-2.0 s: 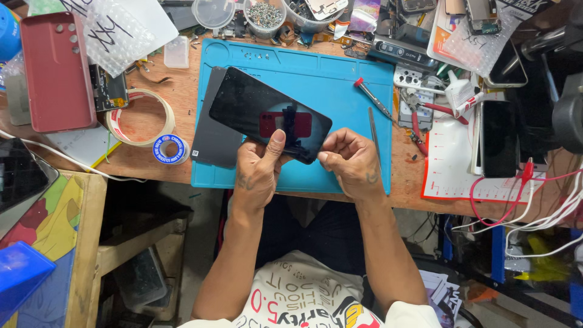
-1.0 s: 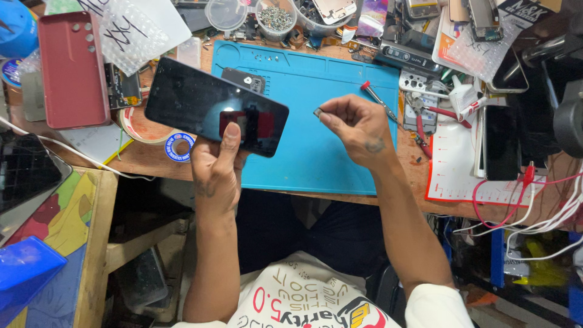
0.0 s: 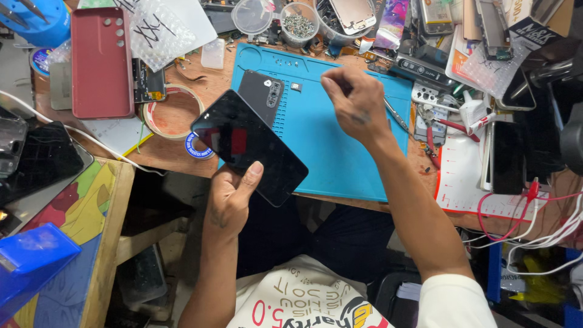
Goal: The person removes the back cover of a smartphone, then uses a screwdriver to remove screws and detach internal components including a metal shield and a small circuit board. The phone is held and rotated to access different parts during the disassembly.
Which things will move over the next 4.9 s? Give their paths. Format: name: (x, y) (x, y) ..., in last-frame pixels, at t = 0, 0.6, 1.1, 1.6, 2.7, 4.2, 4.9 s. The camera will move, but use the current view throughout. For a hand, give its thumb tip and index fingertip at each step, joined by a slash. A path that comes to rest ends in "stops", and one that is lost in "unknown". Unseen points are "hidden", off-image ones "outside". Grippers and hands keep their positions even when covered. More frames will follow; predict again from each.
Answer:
black smartphone: (250, 148) (337, 135) (375, 122) (373, 121) (371, 129) (358, 142) (354, 146)
left hand: (256, 165)/(263, 173) (340, 145)/(334, 153) (353, 168)/(363, 155) (350, 173)/(355, 157) (345, 176)/(347, 159) (343, 128)/(340, 99) (327, 126)/(336, 115)
right hand: (327, 83)/(328, 81) (352, 161)/(346, 122) (376, 132)/(365, 108) (370, 131)/(368, 109) (358, 140)/(365, 119) (335, 158)/(367, 109) (331, 178)/(367, 114)

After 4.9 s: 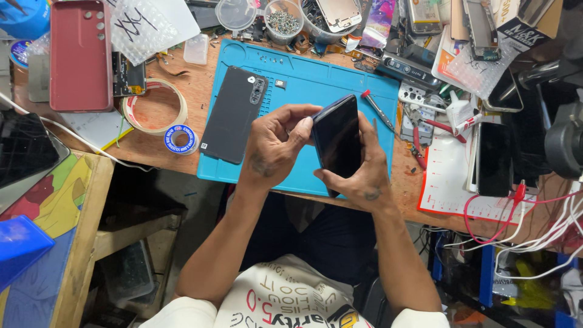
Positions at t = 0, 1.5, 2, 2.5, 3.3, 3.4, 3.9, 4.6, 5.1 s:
black smartphone: (338, 141) (325, 157) (327, 156) (329, 152) (328, 127) (330, 123) (340, 131) (338, 134) (332, 134)
left hand: (310, 120)/(320, 110) (300, 141)/(307, 135) (298, 155)/(308, 140) (307, 158)/(312, 149) (301, 153)/(311, 129) (305, 151)/(313, 128) (319, 149)/(323, 145) (317, 133)/(321, 124) (309, 124)/(313, 114)
right hand: (316, 174)/(353, 110) (340, 177)/(319, 128) (350, 167)/(314, 136) (342, 146)/(309, 128) (355, 152)/(382, 95) (345, 169)/(359, 117) (316, 178)/(346, 112) (317, 186)/(348, 113) (317, 187)/(353, 114)

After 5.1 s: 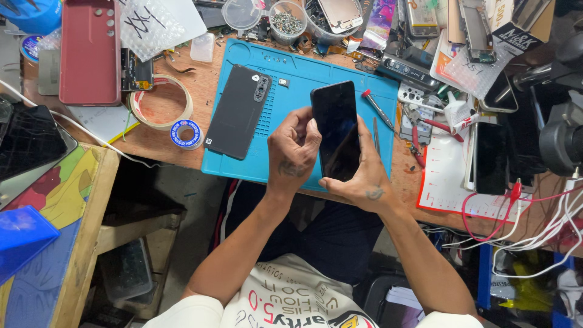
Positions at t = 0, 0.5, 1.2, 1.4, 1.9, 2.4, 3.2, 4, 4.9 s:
black smartphone: (337, 131) (332, 133) (333, 135) (337, 134) (338, 135) (338, 137) (338, 143) (344, 123) (348, 122)
left hand: (316, 121)/(318, 112) (305, 111)/(308, 111) (299, 114)/(302, 105) (301, 121)/(305, 108) (304, 135)/(303, 125) (306, 139)/(312, 117) (309, 133)/(333, 143) (352, 165)/(329, 128) (352, 163)/(322, 116)
right hand: (322, 183)/(357, 113) (321, 183)/(353, 112) (331, 185)/(354, 114) (332, 179)/(352, 112) (342, 171)/(343, 108) (349, 167)/(338, 109) (359, 145)/(329, 126) (357, 149)/(351, 124) (365, 144)/(357, 119)

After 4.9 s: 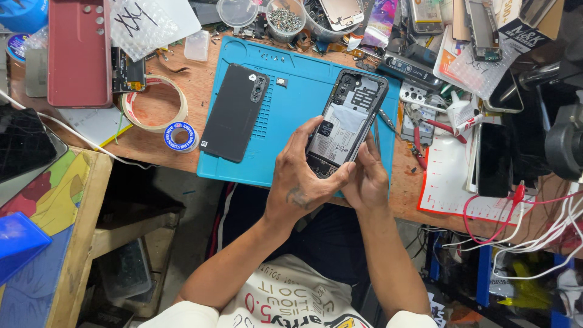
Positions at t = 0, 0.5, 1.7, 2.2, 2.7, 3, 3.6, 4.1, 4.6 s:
black smartphone: (346, 124) (346, 125) (349, 132) (348, 133) (346, 133) (345, 132) (345, 132) (368, 137) (360, 139)
dark hollow phone frame: (346, 124) (345, 125) (346, 133) (343, 134) (334, 134) (331, 132) (302, 118) (286, 135) (279, 137)
left hand: (349, 168)/(319, 119) (354, 170)/(315, 115) (327, 140)/(315, 145) (324, 139)/(314, 145) (321, 137)/(312, 145) (320, 136)/(314, 143) (298, 128)/(292, 131) (270, 143)/(264, 137) (267, 141)/(257, 133)
right hand: (364, 146)/(356, 120) (357, 147)/(355, 120) (362, 152)/(359, 131) (361, 153)/(356, 133) (358, 152)/(356, 129) (360, 151)/(356, 128) (364, 150)/(357, 128) (382, 151)/(378, 131) (377, 152)/(372, 134)

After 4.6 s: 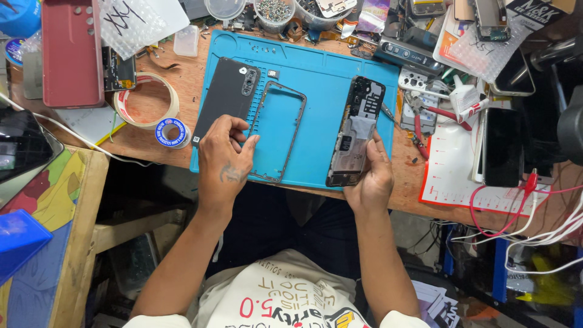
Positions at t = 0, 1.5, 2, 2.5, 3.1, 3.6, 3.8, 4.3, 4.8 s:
left hand: (257, 136)/(246, 128) (329, 124)/(322, 130) (320, 124)/(313, 131) (279, 136)/(286, 156) (340, 179)/(335, 179) (210, 269)/(203, 270) (200, 289)/(191, 291) (224, 291)/(212, 290) (261, 212)/(246, 202)
right hand: (374, 144)/(369, 125) (365, 152)/(368, 128) (367, 152)/(369, 129) (372, 148)/(368, 126) (377, 151)/(373, 128) (380, 153)/(377, 131) (381, 154)/(379, 131) (378, 150)/(375, 129) (379, 144)/(376, 123)

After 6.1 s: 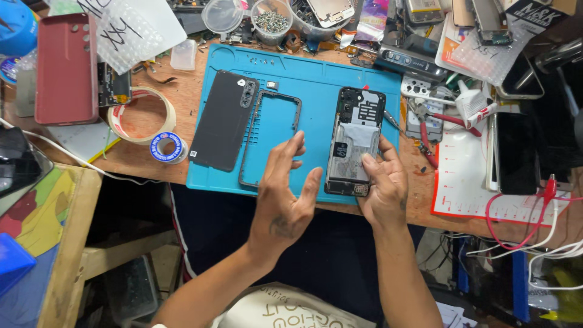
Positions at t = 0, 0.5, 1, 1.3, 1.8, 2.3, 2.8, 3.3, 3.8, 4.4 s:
black smartphone: (355, 141) (348, 143) (339, 147) (342, 146) (341, 143) stops
red-capped precision screwdriver: (390, 118) (390, 118) (390, 118) (390, 118) (390, 118) (390, 118) (390, 118) (383, 105) (455, 119) (381, 175)
left hand: (318, 173)/(302, 135) (334, 151)/(336, 146) (334, 153)/(335, 149) (341, 153)/(339, 139) (334, 177)/(319, 137) (329, 195)/(327, 157) (330, 193)/(326, 161) (333, 188)/(329, 156) (341, 188)/(336, 158) (341, 188)/(335, 157)
right hand: (367, 156)/(369, 130) (360, 160)/(360, 137) (388, 151)/(393, 136) (381, 160)/(389, 146) (390, 156)/(399, 145) (390, 157)/(398, 147) (390, 157)/(396, 148) (383, 115)/(392, 104) (415, 139)/(452, 131) (359, 174)/(406, 151)

